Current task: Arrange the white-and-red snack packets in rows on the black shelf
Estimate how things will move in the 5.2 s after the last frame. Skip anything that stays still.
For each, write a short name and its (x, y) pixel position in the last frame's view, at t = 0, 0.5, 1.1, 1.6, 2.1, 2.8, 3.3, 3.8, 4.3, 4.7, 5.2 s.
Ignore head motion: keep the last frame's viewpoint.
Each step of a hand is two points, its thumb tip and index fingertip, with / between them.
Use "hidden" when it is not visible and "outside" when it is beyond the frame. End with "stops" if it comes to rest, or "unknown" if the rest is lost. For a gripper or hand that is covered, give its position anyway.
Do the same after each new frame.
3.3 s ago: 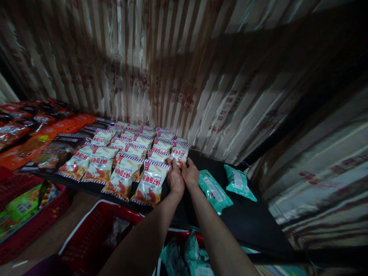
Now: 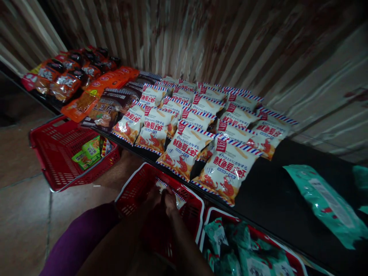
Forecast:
white-and-red snack packet: hidden (172, 208) (203, 243) outside outside outside outside outside outside outside outside

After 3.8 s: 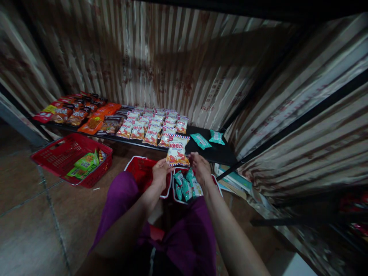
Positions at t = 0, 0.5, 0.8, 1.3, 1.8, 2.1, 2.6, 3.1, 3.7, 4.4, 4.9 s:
white-and-red snack packet: (178, 151) (175, 151) (171, 153) (170, 155) (174, 158) (180, 158) (179, 155) (180, 163) (180, 167) (175, 167) (175, 163)
left hand: (170, 160)/(169, 159) (166, 156)/(166, 153) (172, 140)/(173, 138) (167, 138)/(168, 139) (178, 142)/(179, 144) (172, 145)/(176, 144) (181, 160)/(179, 153) (176, 169)/(179, 160) (176, 160)/(178, 157) (171, 151)/(171, 155) (172, 147)/(171, 153)
right hand: (196, 151)/(193, 153) (183, 161)/(186, 158) (180, 164)/(182, 160) (181, 166)/(183, 163) (178, 163)/(178, 157) (183, 162)/(184, 158) (186, 162)/(182, 156) (192, 155)/(191, 154) (189, 154)/(189, 155) (183, 159)/(181, 155) (179, 167)/(178, 159)

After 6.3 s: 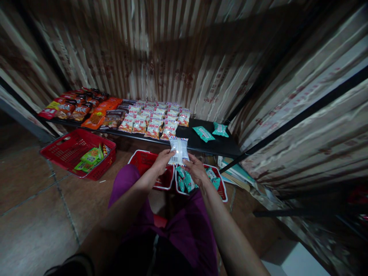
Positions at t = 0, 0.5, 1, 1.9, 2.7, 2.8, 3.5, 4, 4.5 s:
white-and-red snack packet: (179, 152) (178, 152) (178, 152) (181, 156) (179, 159) (179, 159) (181, 161) (183, 160) (187, 155)
left hand: (178, 152)/(177, 152) (176, 156)/(173, 150) (177, 157)/(175, 150) (174, 156)/(172, 149) (177, 159)/(176, 155) (177, 160)/(175, 155) (175, 155)/(176, 156) (179, 156)/(178, 156) (182, 152)/(182, 151)
right hand: (182, 160)/(185, 154) (183, 161)/(186, 148) (182, 161)/(183, 149) (184, 160)/(184, 152) (185, 160)/(184, 156) (186, 158)/(186, 154) (187, 157)/(186, 157) (190, 156)/(188, 156) (192, 152)/(191, 150)

